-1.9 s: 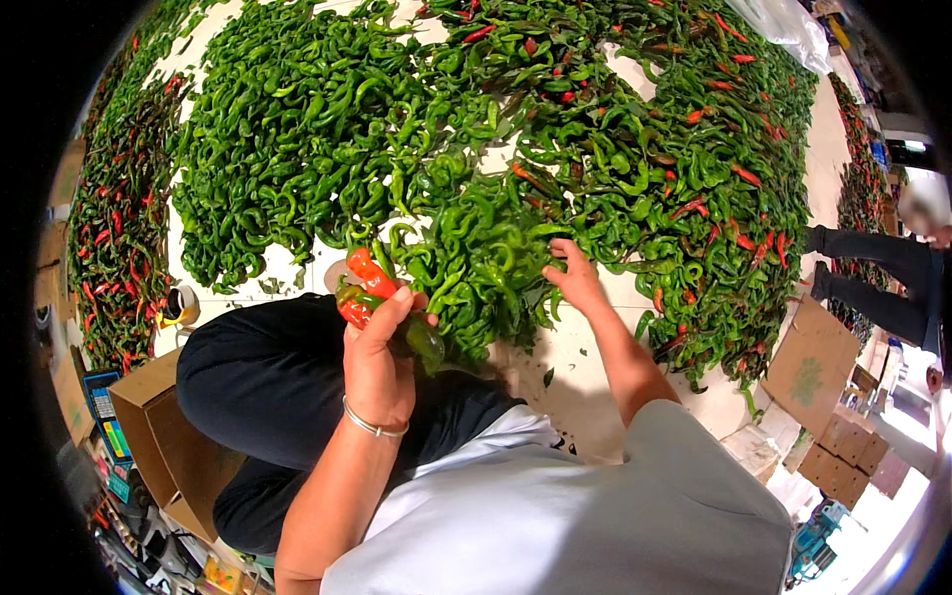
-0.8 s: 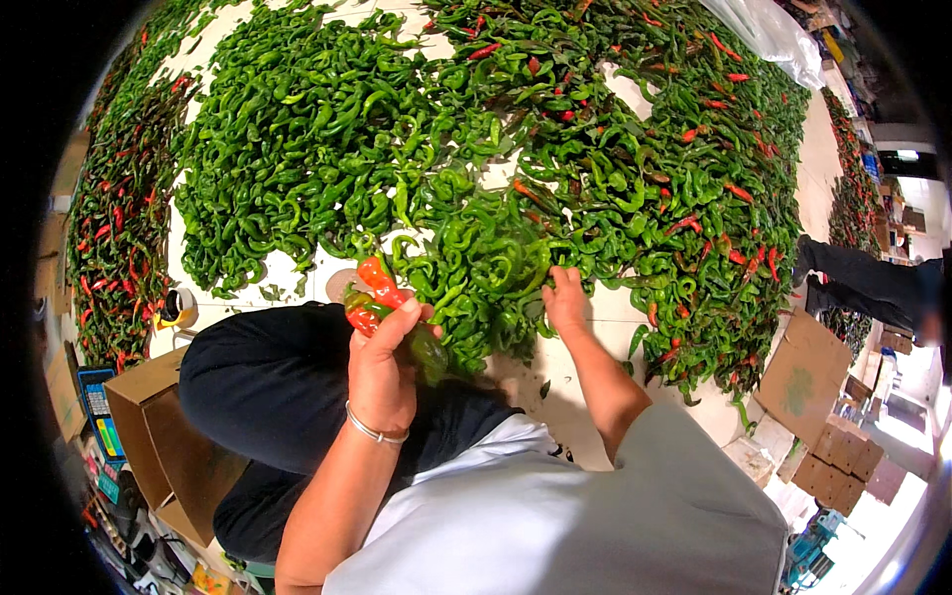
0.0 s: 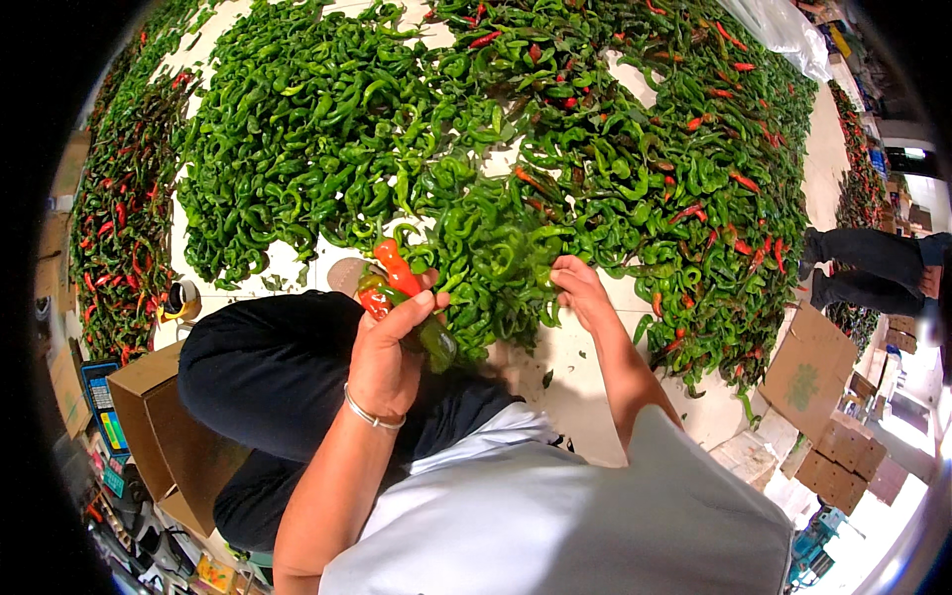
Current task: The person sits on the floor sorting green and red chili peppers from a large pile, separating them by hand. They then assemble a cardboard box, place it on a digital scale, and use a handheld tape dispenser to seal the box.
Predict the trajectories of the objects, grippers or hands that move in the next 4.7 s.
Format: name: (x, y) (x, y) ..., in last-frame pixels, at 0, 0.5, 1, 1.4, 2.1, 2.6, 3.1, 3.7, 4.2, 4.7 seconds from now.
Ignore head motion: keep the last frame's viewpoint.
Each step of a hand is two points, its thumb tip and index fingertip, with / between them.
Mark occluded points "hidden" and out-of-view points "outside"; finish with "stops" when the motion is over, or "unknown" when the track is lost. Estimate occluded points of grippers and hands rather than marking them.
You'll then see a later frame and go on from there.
left hand: (429, 296)/(425, 274) (451, 330)/(438, 283) (119, 206)/(109, 166) (438, 346)/(437, 315) (421, 300)/(422, 278) (416, 296)/(423, 279) (388, 278)/(399, 266) (400, 263)/(413, 251) (433, 253)/(446, 243) (425, 244)/(413, 219)
right hand: (553, 274)/(551, 266) (483, 319)/(471, 292) (551, 307)/(552, 299) (514, 306)/(513, 296) (544, 267)/(547, 277) (508, 293)/(510, 275) (473, 296)/(472, 259) (539, 238)/(546, 218) (541, 236)/(547, 215) (441, 294)/(439, 242)

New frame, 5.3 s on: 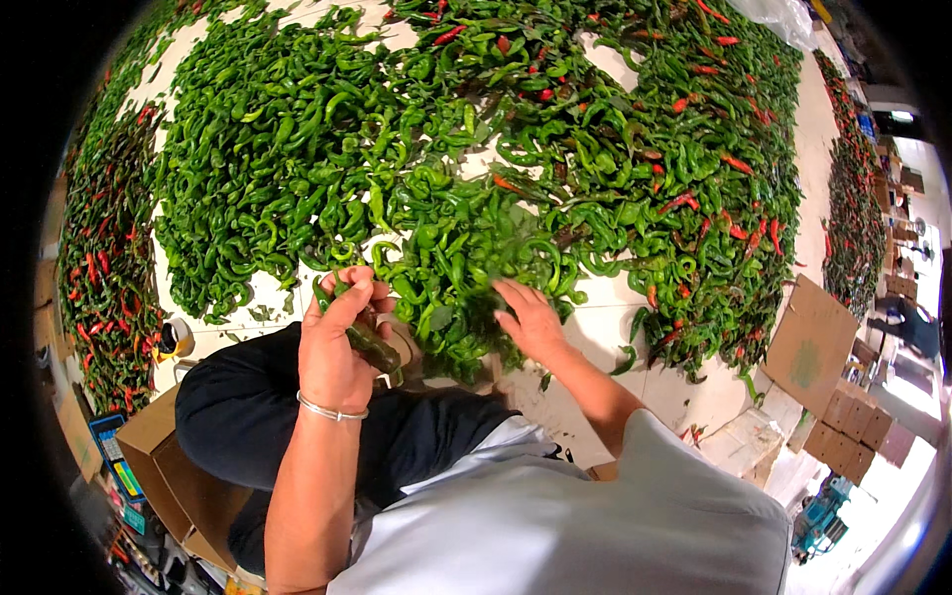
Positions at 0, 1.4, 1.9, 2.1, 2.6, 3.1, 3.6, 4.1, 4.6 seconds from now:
bunch of dark green-brown chili peppers: (366, 336) (380, 338) (376, 328) (378, 324) (413, 327) (436, 355) (378, 296) hidden hidden
orange-red and green chili pepper: (512, 186) (512, 186) (508, 184) (524, 176) (555, 245) (421, 285) (308, 203) hidden hidden
left hand: (362, 280)/(361, 275) (372, 282)/(372, 276) (377, 272)/(376, 266) (379, 268)/(378, 262) (417, 261)/(419, 255) (460, 287)/(437, 251) (356, 222)/(345, 201) unknown
right hand: (509, 305)/(508, 278) (566, 257)/(573, 241) (529, 198)/(535, 180) (532, 199)/(539, 188) (561, 215)/(548, 217) (459, 324)/(456, 268) (478, 277)/(460, 221) (493, 309)/(497, 292) (505, 231)/(501, 222)

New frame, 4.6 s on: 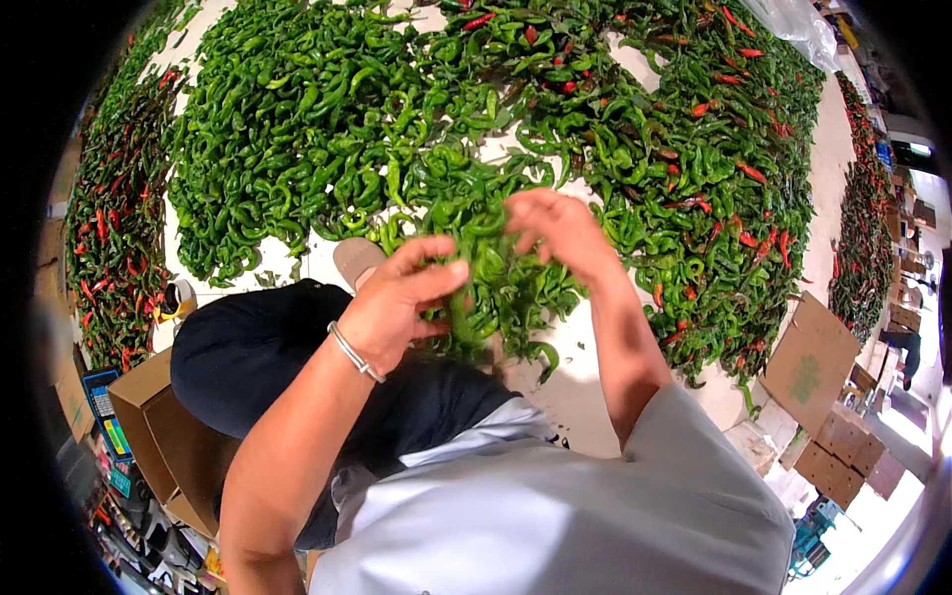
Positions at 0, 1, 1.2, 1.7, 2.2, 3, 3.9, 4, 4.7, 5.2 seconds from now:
bunch of green chili peppers: (460, 305) (426, 281) (437, 283) (450, 269) (394, 277) (382, 288) (408, 310) (441, 296) (67, 250) hidden
left hand: (452, 256)/(452, 254) (443, 258)/(444, 246) (454, 262)/(453, 248) (479, 281)/(434, 207) (405, 245)/(403, 228) (406, 264)/(399, 241) (433, 307)/(427, 270) (459, 323)/(439, 263) (65, 266)/(80, 227) (101, 302)/(111, 256)
right hand: (522, 212)/(519, 205) (601, 253)/(598, 241) (594, 268)/(600, 251) (446, 343)/(449, 282) (548, 264)/(565, 252) (568, 283)/(568, 263) (517, 268)/(501, 249) (470, 290)/(447, 255) (555, 182)/(559, 174) (545, 200)/(547, 191)

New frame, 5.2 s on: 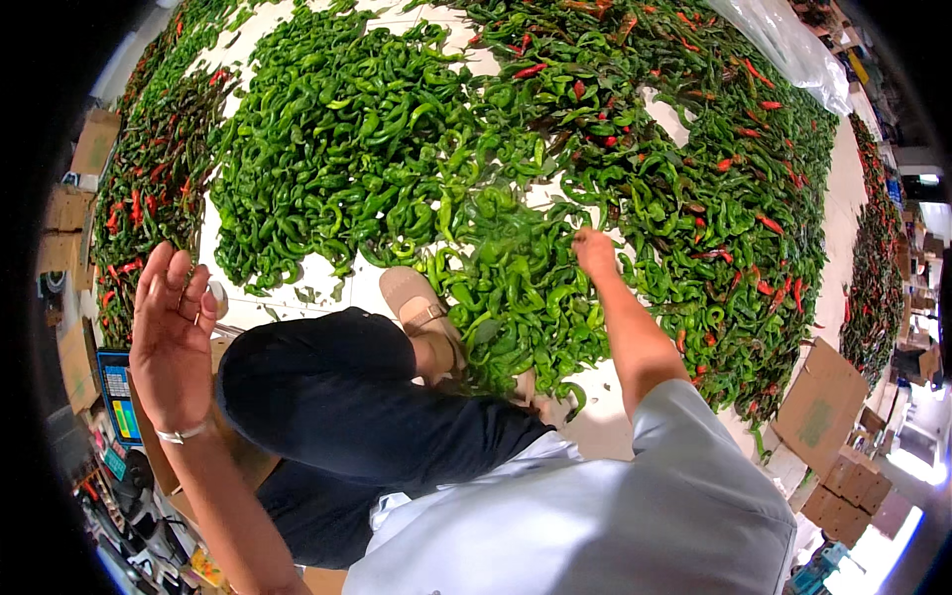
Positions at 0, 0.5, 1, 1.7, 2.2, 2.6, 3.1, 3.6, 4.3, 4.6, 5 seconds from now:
open brown cardboard box: (201, 416) (201, 416) (201, 416) (236, 438) (163, 537) (162, 512) (163, 485) stops
left hand: (144, 294)/(159, 251) (272, 273)/(284, 249) (411, 318)/(399, 306) (281, 472)/(268, 465) (192, 588)/(182, 582) unknown
right hand: (570, 244)/(573, 235) (557, 254)/(563, 248) (503, 237)/(505, 238) (548, 300)/(551, 295) (500, 312)/(504, 307) (577, 346)/(579, 340) (570, 344)/(584, 318) (497, 329)/(488, 294) (523, 273)/(525, 262) (532, 282)/(526, 272) (554, 336)/(555, 325)

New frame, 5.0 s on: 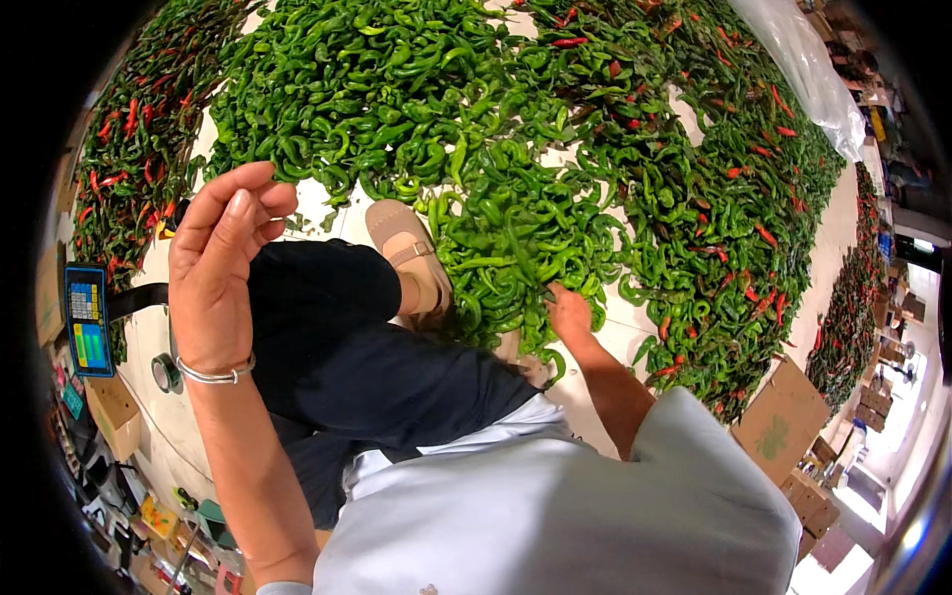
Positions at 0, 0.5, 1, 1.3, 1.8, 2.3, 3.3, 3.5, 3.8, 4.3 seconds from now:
left hand: (238, 196)/(262, 167) (227, 213)/(251, 179) (240, 209)/(264, 177) (252, 205)/(275, 172) (267, 177)/(296, 144) (263, 170)/(289, 145) (298, 148)/(321, 132) (301, 146)/(325, 129) (310, 143)/(333, 125) (317, 137)/(341, 121)
right hand: (546, 303)/(548, 292) (526, 309)/(532, 299) (550, 283)/(558, 276) (548, 277)/(556, 268) (597, 386)/(597, 367) (435, 231)/(459, 186) (512, 257)/(526, 247) (522, 238)/(536, 224) (493, 248)/(495, 240) (499, 192)/(502, 186)

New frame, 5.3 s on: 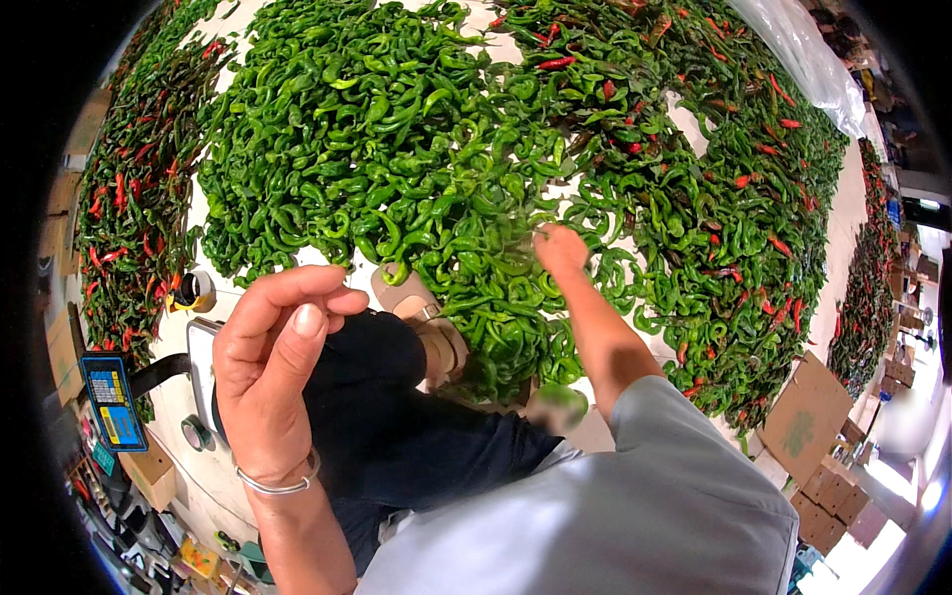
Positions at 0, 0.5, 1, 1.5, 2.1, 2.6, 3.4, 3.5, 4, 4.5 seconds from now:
left hand: (313, 302)/(329, 271) (340, 291)/(362, 258) (332, 288)/(353, 258) (343, 279)/(365, 255) (334, 283)/(359, 254) (345, 284)/(364, 254) (349, 280)/(367, 251) (345, 285)/(362, 255) (359, 268)/(380, 249) (371, 293)/(386, 264)
right hand: (533, 239)/(542, 235) (482, 249)/(490, 254) (518, 235)/(520, 231) (498, 229)/(524, 205) (539, 187)/(541, 182) (510, 220)/(526, 221) (498, 245)/(496, 236) (491, 255)/(499, 244) (510, 179)/(517, 174) (507, 190)/(505, 188)

